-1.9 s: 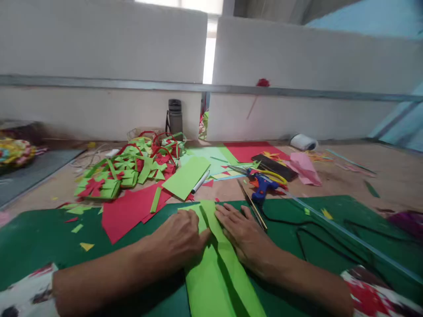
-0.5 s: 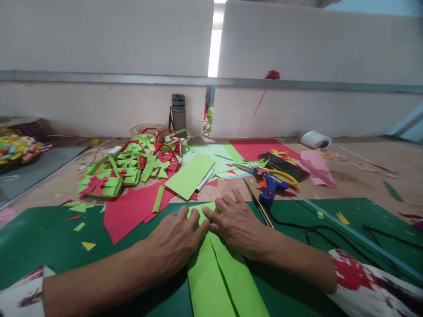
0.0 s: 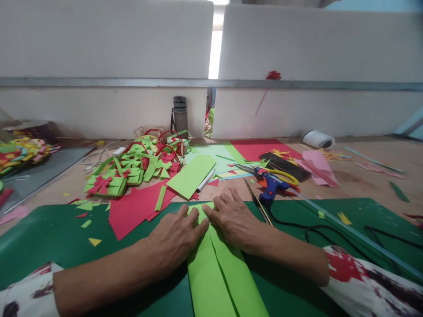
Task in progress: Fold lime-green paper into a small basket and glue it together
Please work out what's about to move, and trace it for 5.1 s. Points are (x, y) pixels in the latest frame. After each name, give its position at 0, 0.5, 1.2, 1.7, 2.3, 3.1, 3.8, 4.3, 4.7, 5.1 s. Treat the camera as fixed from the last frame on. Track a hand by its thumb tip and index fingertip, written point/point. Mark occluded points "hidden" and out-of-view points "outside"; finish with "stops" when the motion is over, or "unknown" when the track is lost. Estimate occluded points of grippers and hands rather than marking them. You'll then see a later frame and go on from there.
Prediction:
folded lime-green paper: (219, 264) (219, 263) (220, 270) (219, 267) (220, 268) (221, 272) (219, 264) (221, 270) (223, 278) (213, 267)
left hand: (191, 232)/(207, 221) (193, 232)/(206, 222) (193, 219)/(200, 212) (196, 221)/(199, 217) (194, 223)/(203, 214) (193, 224)/(201, 218) (185, 211)/(181, 206) (192, 219)/(196, 206) (191, 214)/(194, 209) (187, 204)/(187, 210)
right hand: (217, 221)/(205, 210) (217, 220)/(205, 211) (214, 214)/(205, 211) (216, 219)/(203, 213) (215, 219)/(206, 215) (215, 218)/(204, 212) (230, 211)/(223, 205) (222, 210)/(217, 207) (215, 234)/(206, 233) (228, 238)/(216, 238)

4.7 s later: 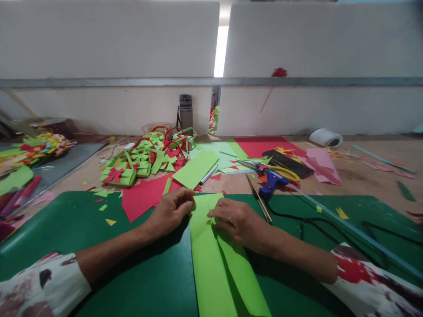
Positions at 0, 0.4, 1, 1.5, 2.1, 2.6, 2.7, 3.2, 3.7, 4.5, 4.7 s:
folded lime-green paper: (221, 257) (212, 247) (214, 239) (217, 238) (221, 240) (222, 238) (222, 238) (221, 240) (220, 244) (231, 257) (235, 259)
left hand: (194, 202)/(197, 198) (191, 192)/(191, 198) (201, 202)/(208, 205) (202, 202)/(210, 200) (210, 209)/(218, 203) (210, 209)/(219, 202) (210, 209)/(218, 202) (212, 208)/(218, 201) (214, 204)/(219, 204) (227, 227)/(230, 226) (227, 235)/(235, 232)
right hand: (215, 220)/(207, 219) (225, 222)/(216, 222) (240, 192)/(241, 192) (222, 231)/(227, 242) (219, 236)/(224, 240) (236, 222)/(233, 231) (239, 222)/(232, 225) (229, 218)/(232, 219) (235, 218)/(227, 216) (228, 220)/(225, 224) (228, 219)/(226, 227)

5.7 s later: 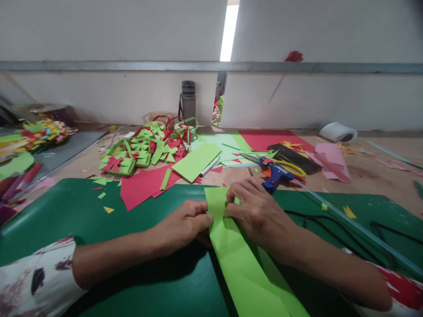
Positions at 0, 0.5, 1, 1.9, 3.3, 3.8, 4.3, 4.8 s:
folded lime-green paper: (247, 255) (244, 252) (241, 250) (247, 256) (214, 272) (211, 270) stops
left hand: (225, 219)/(235, 225) (222, 215)/(236, 223) (219, 214)/(218, 232) (217, 238)/(211, 256) (216, 215)/(205, 223) (210, 214)/(206, 210) (211, 201)/(205, 208) unknown
right hand: (228, 206)/(226, 217) (233, 213)/(234, 222) (238, 211)/(233, 220) (236, 209)/(234, 221) (215, 222)/(215, 228) (201, 230)/(203, 227) (200, 234)/(193, 226) (196, 232)/(193, 224)

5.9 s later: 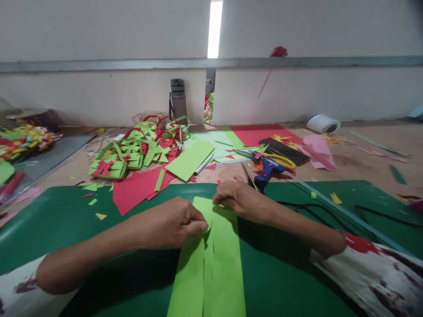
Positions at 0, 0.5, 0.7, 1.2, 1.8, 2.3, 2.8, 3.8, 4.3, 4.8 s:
folded lime-green paper: (210, 259) (215, 248) (215, 246) (210, 253) (208, 257) (216, 258) (216, 254) (218, 252) (219, 253) (219, 255)
left hand: (208, 224)/(186, 238) (208, 292)/(200, 278) (210, 289)/(199, 277) (198, 218)/(214, 224) (192, 219)/(207, 231) (192, 218)/(210, 228) (191, 216)/(208, 227) (202, 215)/(214, 224) (214, 219)/(217, 219) (214, 221)/(215, 223)
right hand: (221, 201)/(216, 208) (228, 210)/(221, 219) (220, 214)/(217, 214) (209, 217)/(210, 220) (222, 218)/(222, 226) (241, 247)/(224, 259) (240, 252)/(216, 251) (243, 235)/(229, 243) (244, 233)/(228, 242) (244, 232)/(229, 239)

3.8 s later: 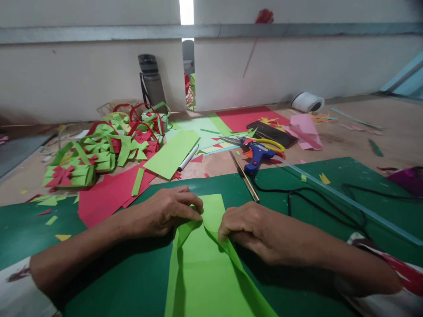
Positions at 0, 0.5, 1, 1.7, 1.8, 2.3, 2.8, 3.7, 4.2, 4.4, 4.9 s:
left hand: (189, 217)/(203, 225) (203, 221)/(207, 220) (203, 222)/(205, 223) (206, 221)/(207, 222) (205, 220)/(206, 222) (202, 218)/(207, 222) (204, 221)/(203, 224) (207, 230)/(209, 234) (208, 229)/(208, 233) (207, 227)/(208, 233) (208, 224)/(209, 227)
right hand: (235, 235)/(220, 247) (236, 233)/(220, 245) (236, 232)/(220, 241) (239, 232)/(225, 244) (238, 231)/(224, 242) (232, 225)/(234, 238) (237, 230)/(213, 230) (246, 234)/(235, 248) (242, 231)/(239, 246) (240, 232)/(237, 245) (237, 231)/(236, 244)

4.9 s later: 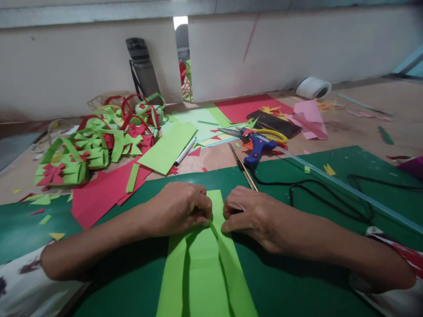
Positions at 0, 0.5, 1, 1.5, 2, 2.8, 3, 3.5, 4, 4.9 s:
folded lime-green paper: (204, 257) (202, 252) (203, 245) (203, 250) (203, 250) (205, 253) (202, 253) (202, 251) (204, 250) (201, 248)
left hand: (205, 220)/(206, 224) (199, 221)/(204, 227) (192, 225)/(198, 227) (193, 230)/(196, 228) (193, 228)/(189, 230) (204, 231)/(211, 229) (203, 227)/(205, 230) (208, 223)/(212, 222) (219, 229)/(209, 229) (214, 221)/(214, 225)
right hand: (236, 227)/(234, 240) (230, 212)/(226, 222) (224, 205)/(220, 195) (220, 203)/(213, 173) (221, 202)/(212, 175) (226, 194)/(215, 176) (226, 199)/(215, 183) (234, 219)/(231, 220) (232, 219)/(232, 220) (231, 223)/(230, 219)

